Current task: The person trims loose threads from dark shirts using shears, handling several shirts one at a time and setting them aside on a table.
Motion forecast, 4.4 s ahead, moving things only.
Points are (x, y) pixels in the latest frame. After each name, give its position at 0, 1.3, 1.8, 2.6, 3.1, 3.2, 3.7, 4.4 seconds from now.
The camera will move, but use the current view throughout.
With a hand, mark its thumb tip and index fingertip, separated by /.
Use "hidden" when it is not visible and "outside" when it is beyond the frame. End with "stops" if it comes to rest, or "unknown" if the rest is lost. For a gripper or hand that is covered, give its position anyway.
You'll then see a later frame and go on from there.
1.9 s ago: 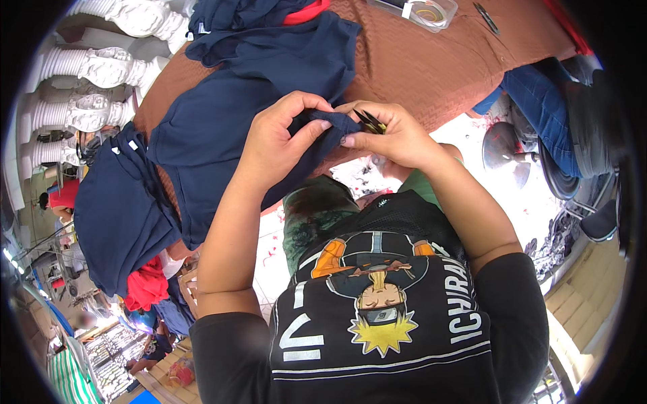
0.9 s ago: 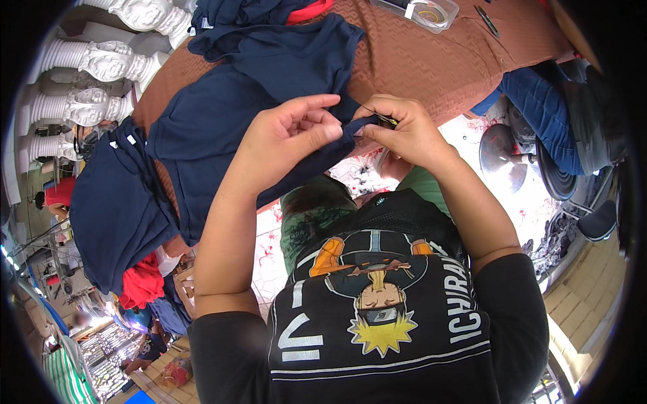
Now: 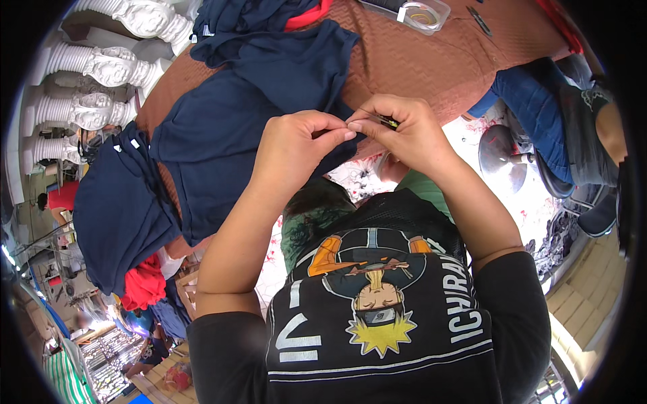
navy blue T-shirt: (257, 114) (258, 118) (261, 123) (255, 124) (259, 128) (259, 129) (257, 129) (254, 134)
yellow-handled thread snips: (386, 121) (386, 134) (423, 121) (385, 108) (427, 162) (409, 125) (391, 128) (385, 134)
left hand: (345, 133)/(340, 127) (354, 132)/(350, 134) (344, 182)/(339, 159) (361, 139)/(342, 116) (349, 132)/(349, 120) (349, 132)/(347, 123) (322, 205)/(308, 175) (334, 144)/(339, 140)
right hand: (356, 126)/(357, 121) (374, 149)/(376, 135) (413, 132)/(400, 114) (358, 115)/(359, 112) (384, 157)/(377, 149) (380, 137)/(378, 129) (362, 132)/(363, 131) (363, 137)/(367, 113)

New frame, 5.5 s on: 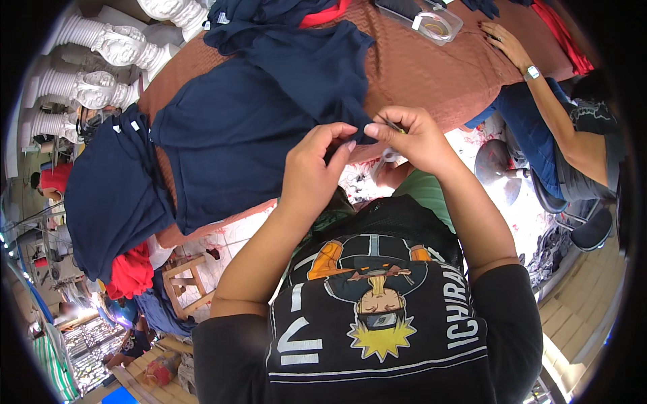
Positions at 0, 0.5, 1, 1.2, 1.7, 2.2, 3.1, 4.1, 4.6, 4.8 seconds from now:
yellow-handled thread snips: (393, 125) (388, 118) (392, 121) (386, 134) (385, 121) (386, 125) (388, 137) (396, 163) (393, 112) (388, 116)
left hand: (353, 147)/(347, 132) (356, 146)/(356, 128) (349, 132)/(349, 123) (344, 124)/(342, 120) (347, 128)/(348, 113) (355, 133)/(360, 111) (347, 126)/(349, 126) (349, 192)/(330, 164) (328, 135)/(329, 131) (329, 125)/(335, 125)
right hand: (366, 133)/(373, 138) (362, 116)/(370, 137) (363, 113)/(366, 112) (360, 133)/(362, 121) (360, 121)/(361, 118) (364, 129)/(366, 128) (373, 142)/(378, 130) (391, 172)/(378, 138) (364, 116)/(380, 117) (364, 120)/(380, 117)

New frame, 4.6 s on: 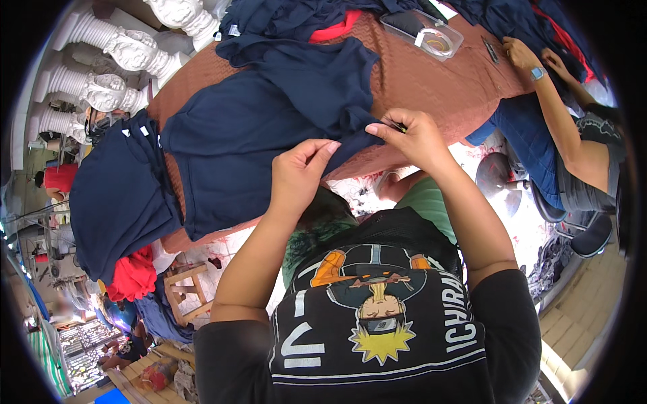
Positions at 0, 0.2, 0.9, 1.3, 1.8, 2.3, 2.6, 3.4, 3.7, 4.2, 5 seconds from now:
navy blue T-shirt: (269, 127) (271, 129) (272, 132) (269, 140) (264, 144) (259, 149) (268, 155) (258, 100) (269, 119) (264, 120) (221, 71)
yellow-handled thread snips: (395, 126) (391, 131) (367, 153) (374, 132) (379, 129) (386, 134) (416, 126) (398, 78) (394, 128) (360, 58) hidden
left hand: (334, 148)/(335, 144) (336, 139)/(341, 138) (338, 137)/(346, 139) (324, 173)/(336, 173) (335, 162)/(321, 146) (306, 195)/(311, 197) (259, 192)/(275, 172) (307, 80)/(299, 80) (317, 155)/(316, 154) (335, 69)/(325, 54) (279, 6)/outside
right hand: (368, 131)/(384, 131) (368, 134)/(383, 131) (366, 158)/(361, 145) (359, 136)/(361, 122) (362, 131)/(367, 122) (369, 137)/(374, 127) (393, 123)/(394, 117) (370, 81)/(379, 67) (377, 127)/(381, 115) (337, 61)/(344, 76) unknown

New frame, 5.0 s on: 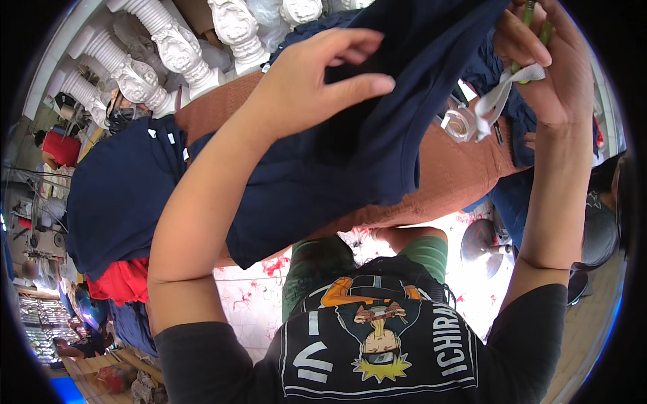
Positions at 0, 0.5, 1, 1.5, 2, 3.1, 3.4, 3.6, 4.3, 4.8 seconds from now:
navy blue T-shirt: (349, 141) (354, 102) (342, 147) (337, 157) (336, 156) (334, 157) (350, 166) (350, 166) (340, 151) (345, 142)
yellow-handled thread snips: (533, 25) (504, 9) (490, 170) (420, 187) (411, 194) (372, 195) (393, 181) (404, 192) (421, 155) (485, 154)
left hand: (384, 92)/(376, 53) (239, 19)/(227, 10) (330, 235)/(320, 198) (352, 201)/(354, 186) (361, 199)/(355, 186) (352, 189)/(349, 191) (359, 213)/(341, 212) (349, 201)/(342, 194) (317, 163)/(319, 158) (359, 192)/(361, 167)

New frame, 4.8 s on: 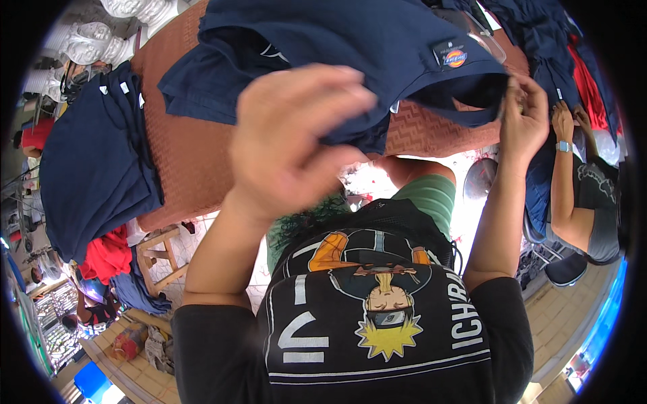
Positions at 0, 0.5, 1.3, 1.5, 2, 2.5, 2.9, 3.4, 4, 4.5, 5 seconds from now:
navy blue T-shirt: (329, 56) (325, 68) (324, 69) (322, 67) (320, 69) (321, 70) (330, 77) (322, 68) stops
yellow-handled thread snips: (519, 96) (399, 120) (400, 101) (396, 104) (387, 122) (383, 131) (400, 128) (389, 123) (386, 135) (388, 131) (403, 129)
left hand: (344, 130)/(348, 91) (335, 115)/(324, 105) (357, 129)/(349, 107) (345, 114)/(340, 110) (340, 107)/(336, 103) (350, 114)/(344, 109) (343, 161)/(333, 166) (358, 139)/(359, 117) (350, 113)/(340, 110) (360, 134)/(355, 117) (358, 131)/(354, 115)
right hand: (508, 81)/(513, 76) (397, 116)/(387, 97) (376, 105)/(375, 102) (373, 107)/(375, 105) (365, 127)/(368, 111) (374, 138)/(378, 123) (391, 137)/(389, 119) (367, 129)/(364, 126) (363, 135)/(366, 116) (374, 134)/(372, 123) (374, 129)/(369, 106)

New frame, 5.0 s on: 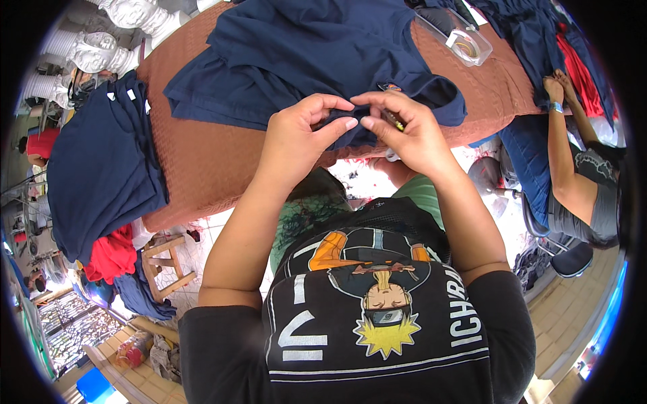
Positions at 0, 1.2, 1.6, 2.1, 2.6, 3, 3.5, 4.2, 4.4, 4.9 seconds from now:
navy blue T-shirt: (313, 65) (310, 68) (307, 67) (306, 68) (303, 69) (290, 96) (308, 82) (305, 75) stops
yellow-handled thread snips: (392, 119) (399, 118) (390, 121) (389, 121) (386, 114) (403, 118) (376, 148) (384, 135) (384, 129) (366, 128)
left hand: (350, 123)/(346, 110) (348, 121)/(348, 124) (351, 126)/(349, 127) (348, 119)/(347, 117) (339, 130)/(336, 127) (279, 209)/(288, 205) (336, 171)/(340, 160) (331, 128)/(336, 128) (332, 126)/(335, 124) (338, 122)/(337, 111)
right hand: (365, 121)/(359, 100) (387, 131)/(389, 113) (379, 136)/(379, 121) (380, 134)/(379, 117) (378, 126)/(375, 109) (391, 134)/(387, 114) (364, 159)/(348, 144) (366, 150)/(364, 128) (361, 148)/(363, 122) (348, 135)/(347, 117)

